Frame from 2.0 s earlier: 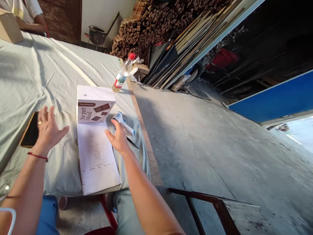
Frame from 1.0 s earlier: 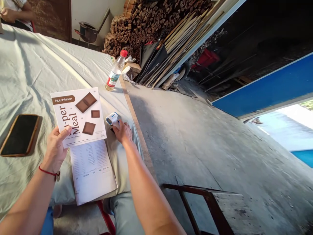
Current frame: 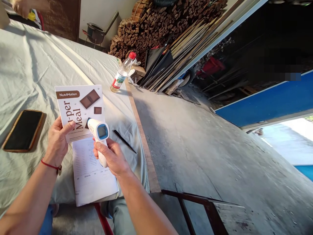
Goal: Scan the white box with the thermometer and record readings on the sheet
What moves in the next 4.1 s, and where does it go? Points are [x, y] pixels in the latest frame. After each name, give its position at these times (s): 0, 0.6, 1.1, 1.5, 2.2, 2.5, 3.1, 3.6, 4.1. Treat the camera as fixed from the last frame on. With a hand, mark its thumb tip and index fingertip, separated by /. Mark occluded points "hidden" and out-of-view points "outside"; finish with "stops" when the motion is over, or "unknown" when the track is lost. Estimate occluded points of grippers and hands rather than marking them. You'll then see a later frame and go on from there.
white Super Meal box: [80, 112] [81, 112] [65, 104] [57, 101] [85, 110] [88, 112] [93, 118] stops
white and blue infrared thermometer: [100, 138] [100, 138] [122, 124] [125, 125] [126, 130] stops
black pen: [125, 142] [125, 142] [125, 142] [125, 142] [121, 137] [123, 131] [124, 145] [102, 149] [92, 148]
left hand: [78, 122]/[74, 116] [79, 122]/[74, 115] [68, 117]/[59, 111] [64, 115]/[49, 110] [81, 119]/[77, 109] [83, 124]/[75, 110] [81, 135]/[74, 125] [73, 144]/[69, 138] [72, 146]/[70, 142]
right hand: [94, 143]/[95, 149] [92, 144]/[95, 149] [116, 131]/[122, 123] [126, 132]/[126, 127] [124, 142]/[122, 141] [122, 137]/[122, 137] [114, 142]/[112, 142] [90, 147]/[90, 145] [82, 145]/[82, 145]

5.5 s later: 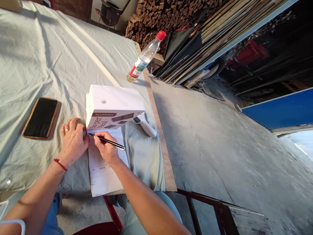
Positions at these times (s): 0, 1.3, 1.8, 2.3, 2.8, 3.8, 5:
white Super Meal box: [114, 108] [114, 108] [114, 108] [114, 108] [114, 108] [114, 108] [105, 98]
white and blue infrared thermometer: [145, 124] [145, 124] [145, 124] [145, 124] [145, 124] [145, 124] [128, 128]
black pen: [108, 141] [108, 141] [109, 141] [109, 141] [111, 142] [132, 141] [112, 150]
left hand: [85, 135]/[84, 132] [85, 136]/[84, 132] [85, 135]/[84, 132] [85, 135]/[84, 132] [84, 136]/[84, 132] [82, 131]/[81, 123] [94, 114]/[91, 110]
right hand: [95, 136]/[95, 137] [96, 136]/[95, 138] [97, 136]/[97, 137] [97, 136]/[97, 137] [99, 136]/[98, 137] [131, 136]/[125, 133] [121, 129]/[116, 135]

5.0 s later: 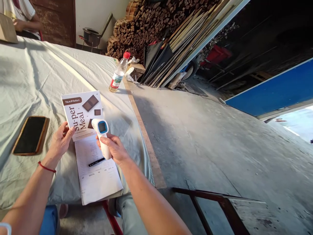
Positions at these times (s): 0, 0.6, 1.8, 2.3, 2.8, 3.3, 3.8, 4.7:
white Super Meal box: [83, 113] [83, 114] [72, 104] [79, 106] [86, 109] [91, 111] [90, 116] [90, 116]
white and blue infrared thermometer: [102, 135] [100, 136] [119, 130] [123, 127] [125, 126] [125, 138] stops
black pen: [98, 161] [98, 161] [98, 161] [98, 161] [98, 161] [101, 157] [106, 147] [92, 148]
left hand: [76, 127]/[76, 124] [80, 131]/[76, 123] [74, 126]/[61, 117] unknown
right hand: [99, 137]/[98, 143] [96, 138]/[96, 143] [114, 142]/[110, 137] unknown

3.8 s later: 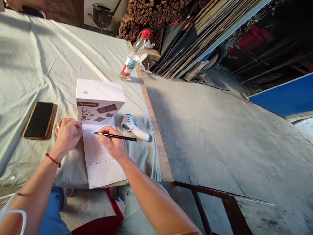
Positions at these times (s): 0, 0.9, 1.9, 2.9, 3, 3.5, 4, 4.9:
white Super Meal box: [99, 103] [99, 103] [99, 103] [99, 103] [99, 103] [99, 103] [97, 101] [93, 97]
white and blue infrared thermometer: [134, 128] [134, 128] [134, 128] [134, 128] [134, 128] [134, 128] [129, 124] [113, 128]
black pen: [114, 136] [99, 137] [100, 136] [100, 136] [100, 136] [105, 143] [95, 147] [95, 147]
left hand: [82, 131]/[79, 129] [82, 136]/[83, 134] [83, 136]/[83, 134] [83, 136]/[83, 134] [83, 136]/[83, 134] [75, 128]/[77, 125] unknown
right hand: [99, 135]/[98, 134] [88, 134]/[89, 135] [90, 134]/[90, 135] [92, 134]/[92, 135] [91, 134]/[92, 136] [111, 137]/[105, 136] [128, 133]/[126, 123] [110, 137]/[108, 133]

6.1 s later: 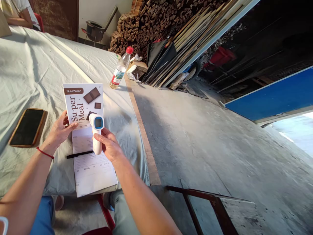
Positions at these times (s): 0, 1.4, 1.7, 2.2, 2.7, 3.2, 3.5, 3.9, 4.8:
white Super Meal box: [84, 105] [88, 111] stops
white and blue infrared thermometer: [97, 131] [120, 137] stops
black pen: [83, 153] [83, 153] [81, 153] [87, 144] [86, 144] [86, 144] [87, 143] stops
right hand: [93, 135]/[95, 131] [99, 149]/[96, 148] [92, 155]/[90, 157] [81, 143]/[82, 141] [82, 142]/[82, 144] [83, 143]/[82, 145] stops

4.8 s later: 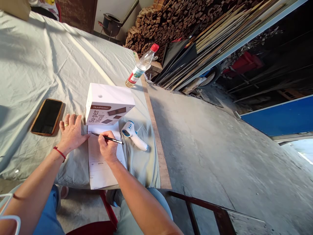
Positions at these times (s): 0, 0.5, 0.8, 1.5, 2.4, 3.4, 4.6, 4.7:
white Super Meal box: [109, 104] [109, 104] [109, 104] [108, 104] [103, 97] [104, 99] [106, 107] [106, 107]
white and blue infrared thermometer: [134, 136] [134, 136] [134, 136] [134, 136] [118, 126] [121, 126] [136, 137] [136, 137]
black pen: [108, 138] [109, 138] [109, 139] [100, 149] [101, 149] stops
left hand: [88, 135]/[80, 117] [88, 135]/[81, 117] [88, 135]/[81, 117] [88, 122]/[88, 105] [95, 109]/[93, 105] [98, 113]/[94, 107] unknown
right hand: [101, 136]/[100, 139] [102, 135]/[102, 138] [103, 135]/[102, 139] [107, 150]/[104, 152] [115, 129]/[113, 133] [117, 128]/[116, 133] [107, 154]/[107, 154] [108, 154]/[108, 157]

